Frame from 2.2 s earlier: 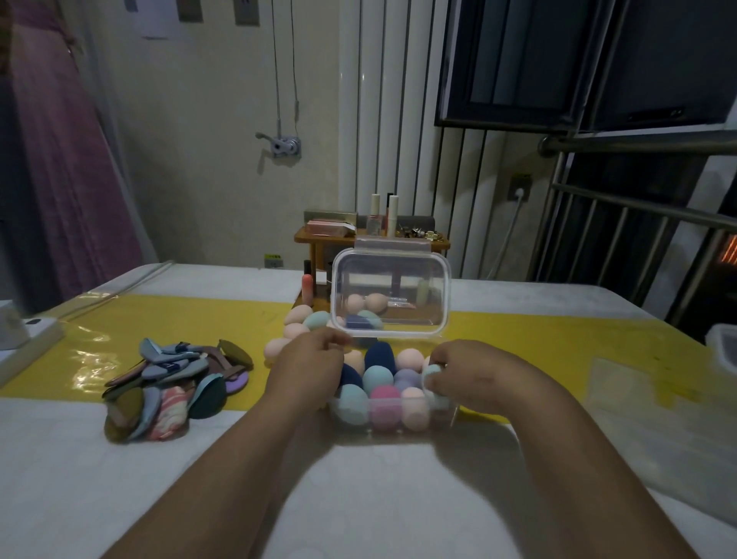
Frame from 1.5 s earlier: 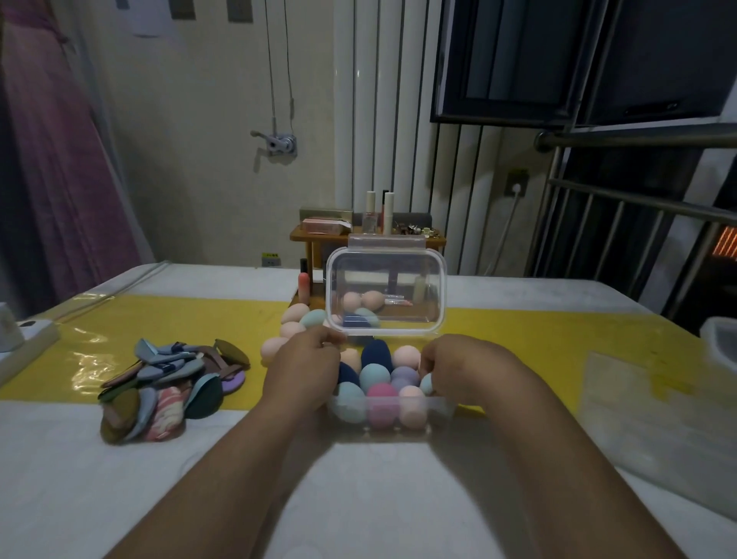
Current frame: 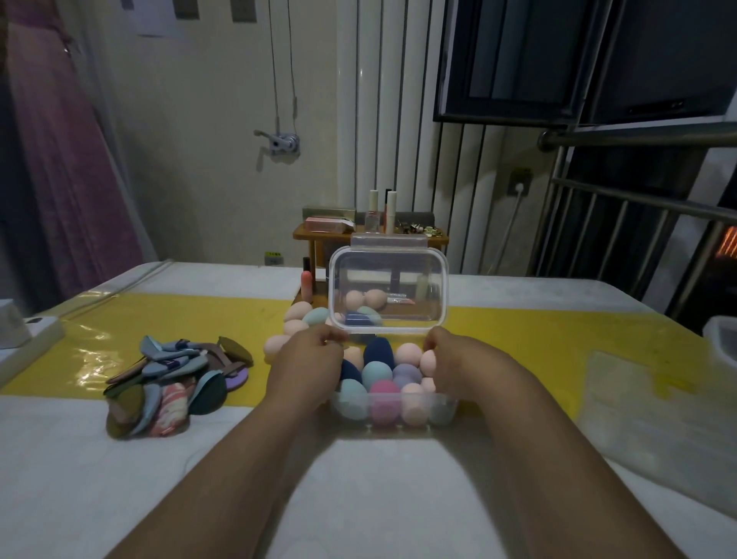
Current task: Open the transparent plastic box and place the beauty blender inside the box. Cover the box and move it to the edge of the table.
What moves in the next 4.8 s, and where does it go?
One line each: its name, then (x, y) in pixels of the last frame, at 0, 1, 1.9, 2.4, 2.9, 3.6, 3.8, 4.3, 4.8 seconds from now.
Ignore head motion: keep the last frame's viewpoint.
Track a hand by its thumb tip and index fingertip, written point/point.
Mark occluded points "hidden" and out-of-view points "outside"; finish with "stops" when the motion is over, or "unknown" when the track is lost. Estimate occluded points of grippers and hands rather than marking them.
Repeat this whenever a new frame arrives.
clear lidded box full of sponges: (390, 387) (372, 379) (369, 369) (370, 372) (373, 370) (373, 369) (372, 368) (435, 365) (473, 345)
left hand: (329, 347)/(350, 331) (305, 288)/(326, 308) (310, 343)/(313, 319) (336, 337)/(344, 335) (357, 404)/(347, 339) (355, 401)/(347, 339) (348, 338)/(326, 320) (395, 361)/(385, 348) (444, 340)/(429, 326)
right hand: (437, 373)/(426, 347) (405, 297)/(420, 279) (418, 341)/(421, 324) (408, 343)/(403, 331) (400, 408)/(400, 327) (390, 388)/(399, 332) (396, 344)/(413, 315) (485, 340)/(478, 325) (493, 325)/(490, 320)

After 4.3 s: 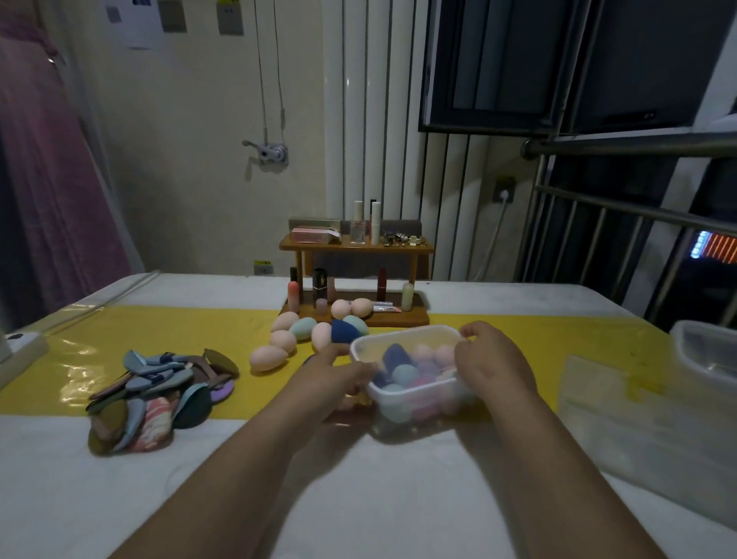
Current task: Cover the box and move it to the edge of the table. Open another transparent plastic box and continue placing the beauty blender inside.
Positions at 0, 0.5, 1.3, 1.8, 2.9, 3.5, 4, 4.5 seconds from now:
clear lidded box full of sponges: (416, 373) (452, 352) (496, 342) stops
clear hinged-lid plastic box: (706, 363) (706, 363) (706, 363) (706, 363) (537, 350) (322, 386) (335, 397) (332, 380)
left hand: (378, 370)/(369, 357) (426, 348)/(413, 334) (452, 312)/(451, 274) (609, 304)/(591, 276) (453, 305)/(456, 275) (279, 350)/(306, 334) (321, 361)/(328, 362) (331, 391)/(324, 327)
right hand: (466, 347)/(459, 332) (474, 332)/(472, 327) (516, 305)/(509, 280) (709, 304)/(685, 271) (554, 312)/(542, 303) (357, 355)/(358, 337) (358, 387)/(352, 360) (374, 373)/(366, 337)

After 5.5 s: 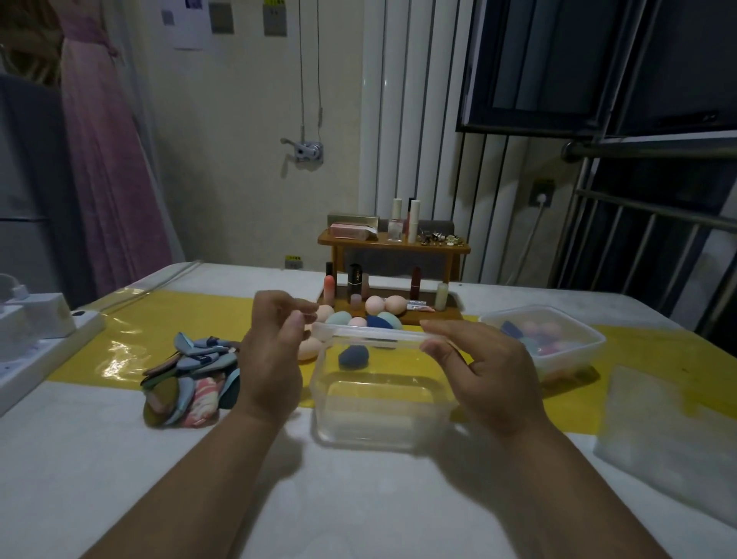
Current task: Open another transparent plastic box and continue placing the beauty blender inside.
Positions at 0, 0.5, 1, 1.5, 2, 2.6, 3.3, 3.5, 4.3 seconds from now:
clear hinged-lid plastic box: (381, 386) (384, 381) (383, 389) (381, 398) (358, 391) (331, 387) (338, 384) (339, 383) (325, 402)
large navy beauty blender: (379, 325) (379, 325) (379, 325) (379, 325) (379, 325) (382, 329) (415, 307) (399, 297) (296, 372)
left hand: (299, 313)/(309, 306) (335, 356)/(352, 328) (329, 359)/(344, 315) (332, 361)/(335, 309) (300, 358)/(305, 308) (276, 353)/(277, 309) (276, 356)/(290, 305) (275, 357)/(289, 306) (273, 348)/(287, 304)
right hand: (429, 336)/(421, 318) (440, 316)/(449, 307) (443, 367)/(432, 337) (421, 363)/(420, 318) (431, 358)/(423, 343) (371, 338)/(388, 306) (402, 314)/(417, 289) (390, 309)/(395, 284) (298, 381)/(306, 353)

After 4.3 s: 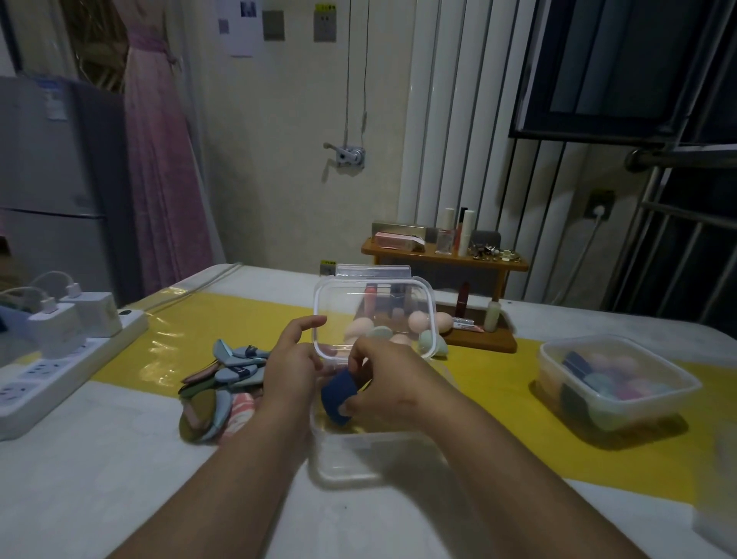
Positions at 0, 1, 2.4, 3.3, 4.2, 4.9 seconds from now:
clear hinged-lid plastic box: (371, 433) (376, 429) (381, 416) (384, 417) (374, 429) (381, 419)
small navy beauty blender: hidden hidden (402, 377) (384, 368) (359, 405) (358, 400)
right hand: (341, 405)/(351, 375) (350, 383)/(341, 374) (414, 381)/(407, 384) (386, 364)/(382, 333) (363, 408)/(355, 386) (380, 361)/(374, 355)

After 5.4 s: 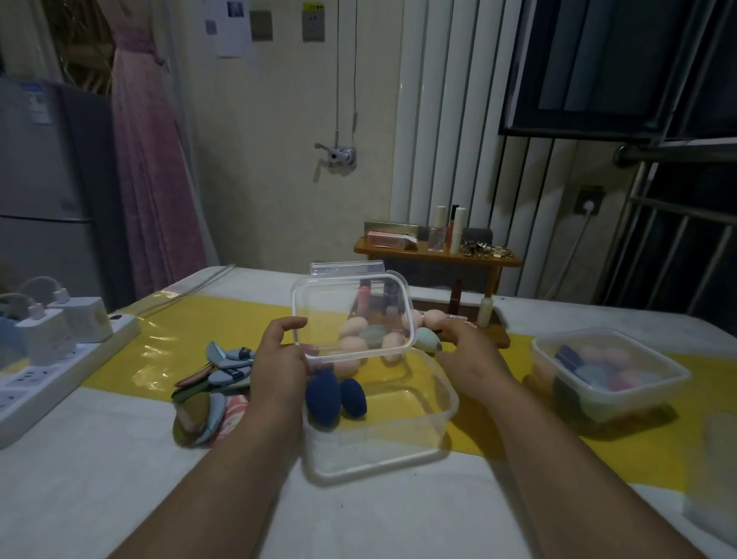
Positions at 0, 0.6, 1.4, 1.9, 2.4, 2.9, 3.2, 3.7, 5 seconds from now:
mint green beauty blender: (426, 340) (446, 341) (383, 353) (380, 387) (375, 393) (386, 388) stops
pale pink beauty blender: (435, 319) (435, 319) (435, 319) (435, 319) (435, 319) (435, 319) (435, 319) (434, 321) (417, 357)
right hand: (435, 352)/(431, 318) (439, 340)/(444, 325) (381, 351)/(379, 332) (385, 377)/(381, 362) (386, 384)/(376, 370) (411, 332)/(401, 332) (451, 343)/(435, 315) (430, 346)/(440, 305) (414, 363)/(403, 331)

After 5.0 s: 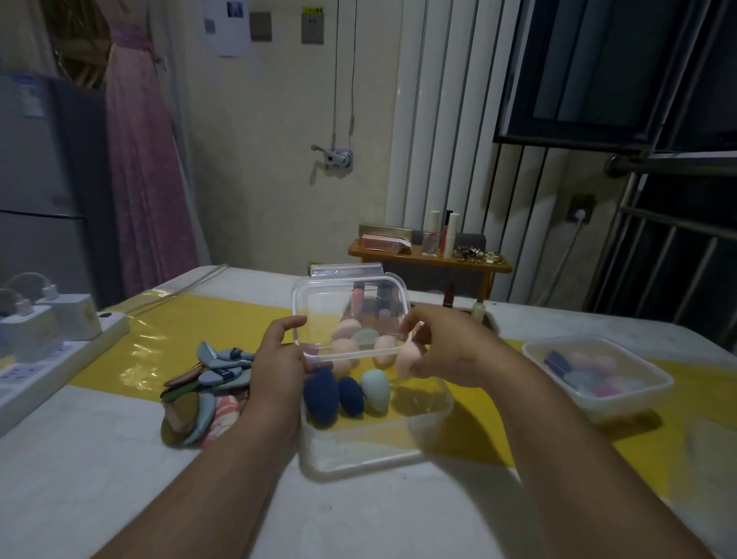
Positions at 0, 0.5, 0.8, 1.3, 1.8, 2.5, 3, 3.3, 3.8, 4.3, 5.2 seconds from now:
clear hinged-lid plastic box: (373, 410) (374, 411) (374, 411) (391, 411) (414, 418) (444, 427) (446, 428) (447, 428) (447, 427) (447, 427) (440, 427)
pale pink beauty blender: (408, 360) (400, 388) (401, 387) (482, 416) (482, 416) (482, 416) (482, 416) (482, 416) (482, 416) (482, 416) hidden
pale pink egg-shaped beauty blender: (341, 367) (341, 367) (341, 367) hidden hidden (348, 345) (399, 408) (399, 419) (397, 419) (404, 425) (404, 424)
left hand: (310, 368)/(317, 317) (309, 370)/(315, 319) (309, 368)/(315, 318) (326, 370)/(332, 318) (322, 346)/(321, 316) (346, 345)/(349, 330) (402, 407)/(404, 388) (409, 419)/(403, 407) (400, 409)/(405, 407) (402, 410)/(410, 409) (399, 407)/(414, 407)
right hand: (405, 366)/(394, 334) (402, 380)/(397, 366) (399, 380)/(390, 364) (430, 325)/(423, 325) (461, 356)/(449, 332) (509, 377)/(488, 343) (506, 380)/(488, 344) (509, 379)/(489, 344) (500, 375)/(485, 350) (498, 375)/(486, 351) (454, 376)/(439, 367)

